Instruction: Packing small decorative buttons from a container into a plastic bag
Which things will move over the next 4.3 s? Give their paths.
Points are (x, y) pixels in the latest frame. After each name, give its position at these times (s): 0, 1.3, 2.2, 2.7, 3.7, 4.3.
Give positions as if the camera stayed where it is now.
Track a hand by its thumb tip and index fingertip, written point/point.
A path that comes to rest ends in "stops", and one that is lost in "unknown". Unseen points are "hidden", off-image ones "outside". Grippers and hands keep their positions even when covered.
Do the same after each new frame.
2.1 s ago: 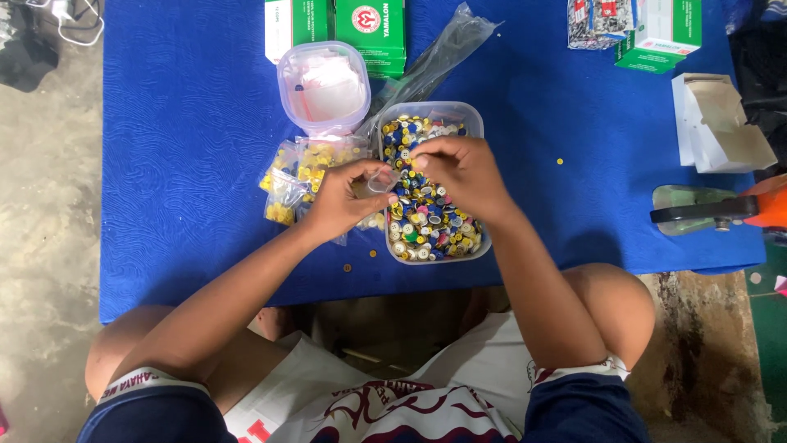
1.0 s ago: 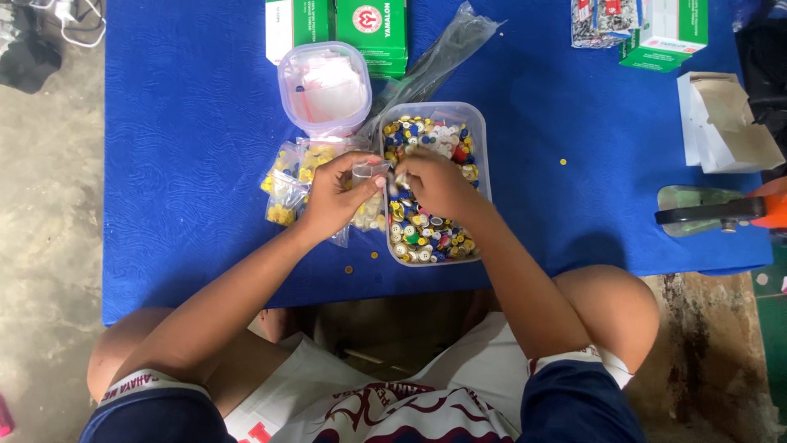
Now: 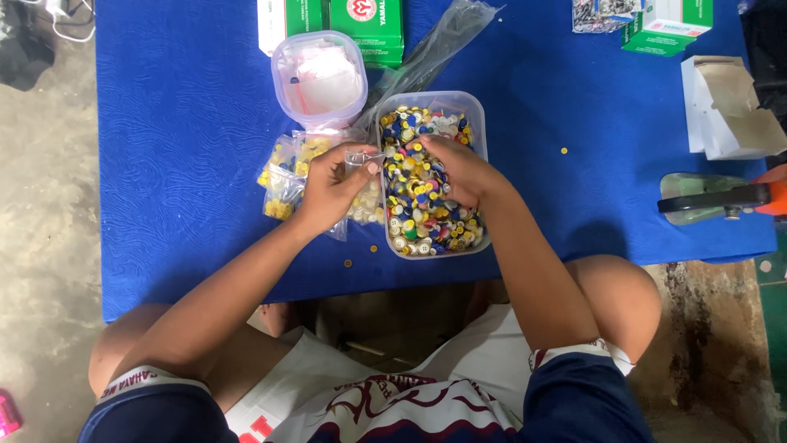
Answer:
right hand: (422, 134)/(405, 146) (411, 138)/(408, 153) (412, 163)/(406, 147) (433, 182)/(421, 145) (418, 209)/(417, 204) (425, 193)/(424, 187)

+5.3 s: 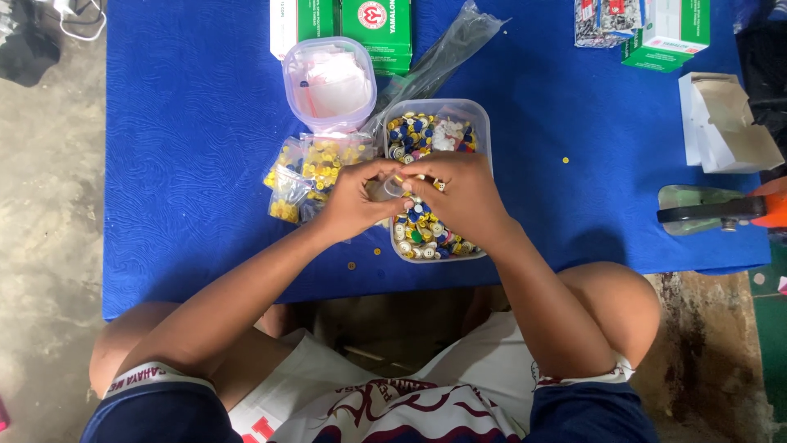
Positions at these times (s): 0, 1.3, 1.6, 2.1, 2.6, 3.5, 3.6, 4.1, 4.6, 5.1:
small clear plastic bag: (387, 187) (385, 177) (390, 186) (380, 171) (380, 171) (389, 187) (389, 188) (381, 167) stops
small yellow button: hidden hidden hidden hidden (420, 184) (404, 176) (405, 176) hidden hidden hidden
left hand: (411, 204)/(409, 174) (404, 186)/(403, 164) (412, 198)/(410, 172) (400, 182)/(394, 155) (401, 180)/(396, 158) (410, 196)/(408, 171) (409, 197)/(409, 172) (399, 177)/(395, 152) (396, 178)/(394, 156) (391, 180)/(388, 162)
right hand: (407, 176)/(396, 166) (443, 176)/(436, 179) (402, 169)/(400, 169) (415, 179)/(409, 165) (418, 184)/(414, 178) (404, 173)/(402, 168) (399, 175)/(405, 169) (438, 171)/(439, 162) (424, 190)/(415, 178) (427, 162)/(415, 162)

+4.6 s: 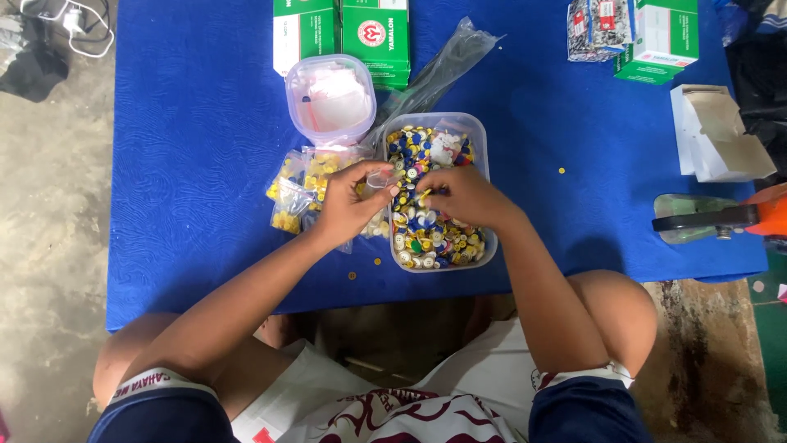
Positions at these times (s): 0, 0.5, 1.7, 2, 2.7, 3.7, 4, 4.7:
small clear plastic bag: (379, 181) (378, 183) (383, 194) (384, 195) (388, 197) stops
small yellow button: hidden hidden hidden hidden (420, 191) (433, 179) (433, 177) hidden
left hand: (396, 190)/(393, 169) (391, 192)/(388, 175) (398, 203)/(397, 183) (397, 201)/(397, 184) (402, 205)/(399, 183) (401, 206)/(399, 184) (402, 208)/(398, 184) (403, 214)/(401, 187)
right hand: (424, 201)/(415, 190) (426, 174)/(414, 174) (419, 206)/(416, 207) (416, 212)/(411, 198) (422, 191)/(417, 185) (438, 181)/(431, 172) (443, 177)/(435, 167) (408, 188)/(391, 177)

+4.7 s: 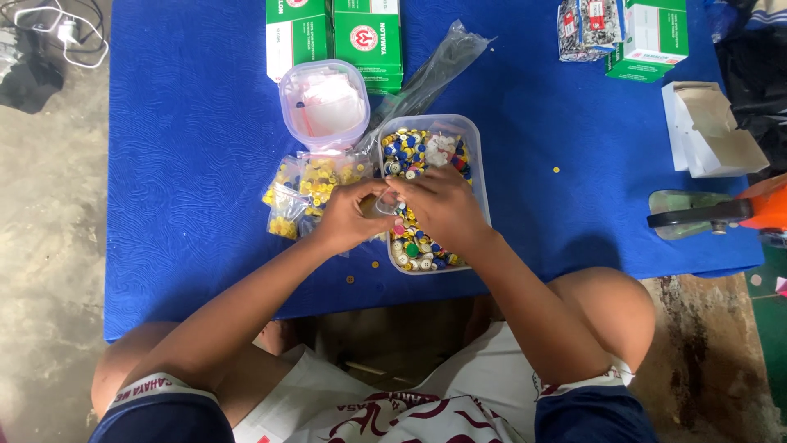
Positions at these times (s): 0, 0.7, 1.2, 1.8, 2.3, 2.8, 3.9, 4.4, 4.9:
small clear plastic bag: (385, 206) (385, 201) (384, 200) (385, 204) (385, 214) (387, 214) (386, 215) (381, 194) (377, 191)
left hand: (399, 216)/(396, 190) (398, 211)/(394, 191) (395, 208)/(392, 190) (399, 217)/(398, 194) (405, 220)/(404, 198) (404, 216)/(406, 200) (405, 216)/(404, 200) (396, 203)/(393, 186) (393, 199)/(390, 183)
right hand: (403, 190)/(386, 180) (411, 212)/(410, 205) (411, 213)/(413, 207) (421, 201)/(415, 192) (405, 208)/(403, 206) (402, 204)/(407, 203) (402, 207)/(399, 199) (410, 195)/(429, 179) (421, 179)/(419, 160)

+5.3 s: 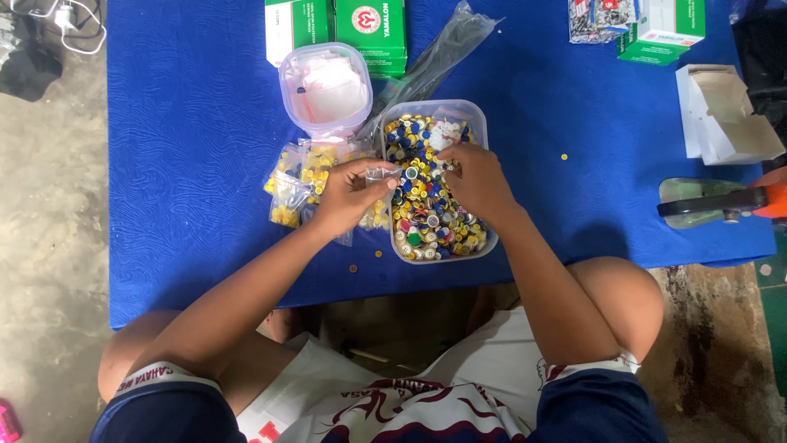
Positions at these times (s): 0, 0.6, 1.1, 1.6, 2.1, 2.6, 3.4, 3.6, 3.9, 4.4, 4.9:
small clear plastic bag: (379, 176) (381, 179) (382, 179) (383, 179) (383, 181) (390, 188) (372, 169) (372, 169) (375, 171) (386, 180) (392, 200)
small yellow button: hidden hidden hidden hidden (429, 171) (409, 176) hidden hidden hidden hidden hidden
small yellow button: hidden hidden hidden hidden hidden hidden hidden hidden hidden (424, 168) (411, 192)
left hand: (390, 185)/(389, 169) (396, 186)/(394, 173) (396, 185)/(394, 172) (397, 186)/(394, 170) (395, 185)/(397, 173) (408, 201)/(404, 176) (385, 169)/(389, 159) (388, 172)/(392, 160) (389, 171)/(392, 161) (405, 197)/(398, 166) (413, 212)/(410, 181)
right hand: (450, 169)/(439, 152) (424, 188)/(420, 181) (424, 187)/(419, 176) (424, 183)/(417, 179) (431, 176)/(430, 165) (410, 173)/(401, 162) (435, 177)/(424, 158) (429, 181)/(420, 164) (428, 177)/(423, 172) (423, 169)/(421, 161) (402, 200)/(405, 185)

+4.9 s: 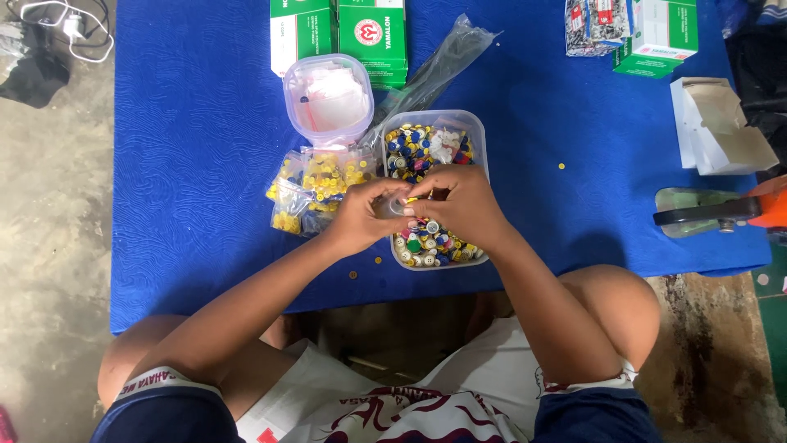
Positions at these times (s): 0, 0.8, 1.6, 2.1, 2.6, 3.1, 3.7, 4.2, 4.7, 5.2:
small clear plastic bag: (392, 207) (368, 169) (362, 163) (366, 166) (365, 167) (366, 168) (367, 168) (368, 169) (367, 171) (372, 175)
small yellow button: hidden hidden hidden hidden hidden hidden hidden hidden (427, 211) (438, 190)
left hand: (413, 219)/(410, 188) (384, 180)/(379, 147) (369, 164)/(367, 137) (372, 166)/(372, 141) (376, 169)/(377, 144) (375, 170)/(377, 147) (375, 170)/(376, 149) (378, 171)/(381, 150) (378, 172)/(381, 153) (384, 177)/(383, 154)
right hand: (402, 206)/(405, 192) (435, 181)/(437, 170) (427, 185)/(420, 162) (399, 198)/(418, 192) (425, 161)/(428, 159) (431, 166)/(426, 151) (438, 215)/(433, 212) (429, 220)/(436, 218) (426, 213)/(426, 212) (439, 196)/(434, 183)

